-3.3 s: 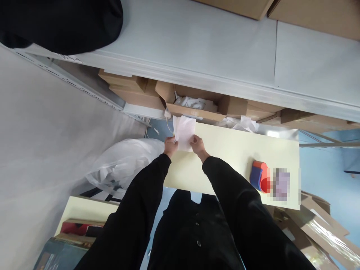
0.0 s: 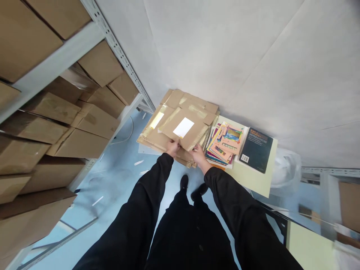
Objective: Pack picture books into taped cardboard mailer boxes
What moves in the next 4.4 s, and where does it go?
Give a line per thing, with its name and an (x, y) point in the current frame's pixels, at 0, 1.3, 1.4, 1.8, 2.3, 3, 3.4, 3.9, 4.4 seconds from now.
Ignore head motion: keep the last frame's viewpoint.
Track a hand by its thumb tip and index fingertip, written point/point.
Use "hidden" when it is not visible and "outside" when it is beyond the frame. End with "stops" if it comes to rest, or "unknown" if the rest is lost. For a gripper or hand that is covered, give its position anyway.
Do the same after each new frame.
brown cardboard mailer box: (183, 128) (191, 143) (210, 155) (309, 244) outside outside outside outside outside
right hand: (188, 151)/(192, 143) (244, 149)/(243, 146) (265, 171)/(261, 167) outside outside outside outside outside outside

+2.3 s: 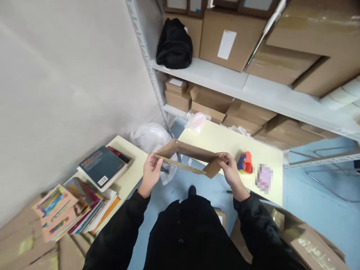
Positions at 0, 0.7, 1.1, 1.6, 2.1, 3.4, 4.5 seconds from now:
brown cardboard mailer box: (190, 158) (221, 145) (222, 139) (222, 139) (220, 139) (226, 141) (223, 137)
left hand: (162, 160)/(160, 154) (199, 140)/(196, 137) (206, 132)/(205, 131) (205, 130)/(206, 128) (207, 131)/(206, 130) (204, 140)/(213, 135) (207, 139)/(216, 123)
right hand: (218, 162)/(217, 157) (243, 146)/(248, 140) (242, 145)/(245, 142) (239, 148)/(243, 141) (241, 144)/(238, 140) (239, 152)/(244, 137) (242, 147)/(238, 139)

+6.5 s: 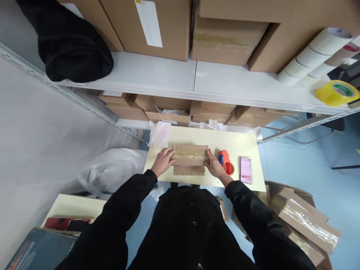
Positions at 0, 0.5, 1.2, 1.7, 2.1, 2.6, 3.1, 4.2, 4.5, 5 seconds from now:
brown cardboard mailer box: (190, 158) (190, 158) (190, 160) (188, 162) (184, 164) (185, 166) hidden (185, 164) stops
orange and blue tape dispenser: (226, 162) (226, 162) (223, 160) (186, 152) (186, 152) (187, 153) (188, 152) (184, 153) (193, 151) (194, 152)
left hand: (175, 161)/(176, 153) (184, 169)/(186, 156) (183, 172)/(186, 157) (181, 174)/(184, 161) (172, 155)/(173, 152) (176, 150)/(176, 151) unknown
right hand: (206, 163)/(207, 149) (206, 162)/(207, 151) (225, 165)/(228, 159) (194, 145)/(195, 148) (193, 144)/(197, 150) (193, 145)/(196, 150) (194, 145)/(198, 151) (191, 147)/(194, 151) (197, 145)/(203, 151) (198, 146)/(205, 152)

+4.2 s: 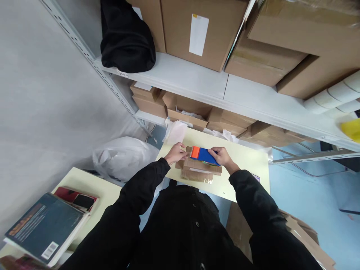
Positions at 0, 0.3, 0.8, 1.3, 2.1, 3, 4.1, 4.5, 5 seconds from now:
brown cardboard mailer box: (199, 168) (199, 168) (199, 168) (198, 166) (200, 167) (206, 168) (211, 166) (210, 165) (208, 165)
orange and blue tape dispenser: (204, 155) (212, 155) (213, 156) (212, 157) (212, 158) (226, 162) (243, 171) (248, 172) (245, 170)
left hand: (189, 154)/(183, 149) (184, 153)/(178, 149) (181, 153)/(177, 148) (183, 159)/(182, 152) (186, 168)/(183, 156) (192, 174)/(193, 150) (217, 187)/(227, 166) (214, 182)/(225, 167) (212, 184)/(224, 168)
right hand: (210, 151)/(210, 156) (216, 150)/(218, 157) (216, 152)/(220, 159) (215, 152)/(218, 160) (215, 153)/(217, 160) (222, 156)/(225, 162) (236, 165)/(240, 170) (244, 169)/(246, 174) (236, 165)/(241, 168)

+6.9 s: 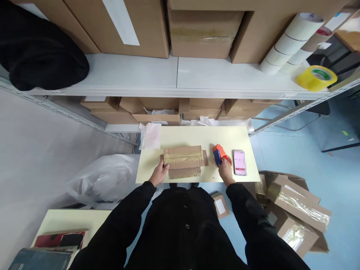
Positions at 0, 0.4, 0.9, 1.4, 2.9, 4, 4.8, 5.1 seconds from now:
brown cardboard mailer box: (184, 160) (183, 160) (186, 159) (185, 153) (189, 157) (185, 156) stops
left hand: (169, 165)/(167, 157) (170, 172)/(168, 159) (166, 154)/(165, 150) (170, 159)/(168, 147) (163, 154)/(163, 150) (177, 172)/(169, 150) (173, 161)/(166, 151) (150, 147)/(140, 146)
right hand: (221, 165)/(220, 158) (204, 170)/(207, 153) (205, 149)/(205, 146) (200, 151)/(202, 145) (214, 152)/(212, 146) (200, 171)/(199, 143) (199, 161)/(197, 141) (200, 163)/(198, 141)

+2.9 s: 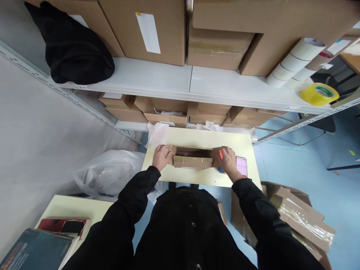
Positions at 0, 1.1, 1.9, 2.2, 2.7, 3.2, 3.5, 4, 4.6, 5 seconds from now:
pale pink wrapped packet: (160, 134) (160, 134) (160, 134) (158, 134) (160, 135) (160, 135) (161, 135) (153, 139) (167, 136) (189, 148)
left hand: (170, 152)/(170, 148) (181, 171)/(175, 149) (178, 159)/(172, 150) (157, 145)/(147, 143) (159, 144)/(151, 142) (159, 139)/(152, 138) (159, 140)/(154, 138) (152, 142)/(149, 142) (156, 134)/(156, 130) (182, 143)/(184, 141)
right hand: (218, 155)/(216, 149) (203, 172)/(204, 145) (202, 163)/(202, 144) (204, 164)/(203, 144) (203, 164)/(203, 143) (202, 165)/(203, 144) (203, 165)/(203, 144) (201, 163)/(202, 143) (201, 165)/(201, 142) (200, 166)/(206, 140)

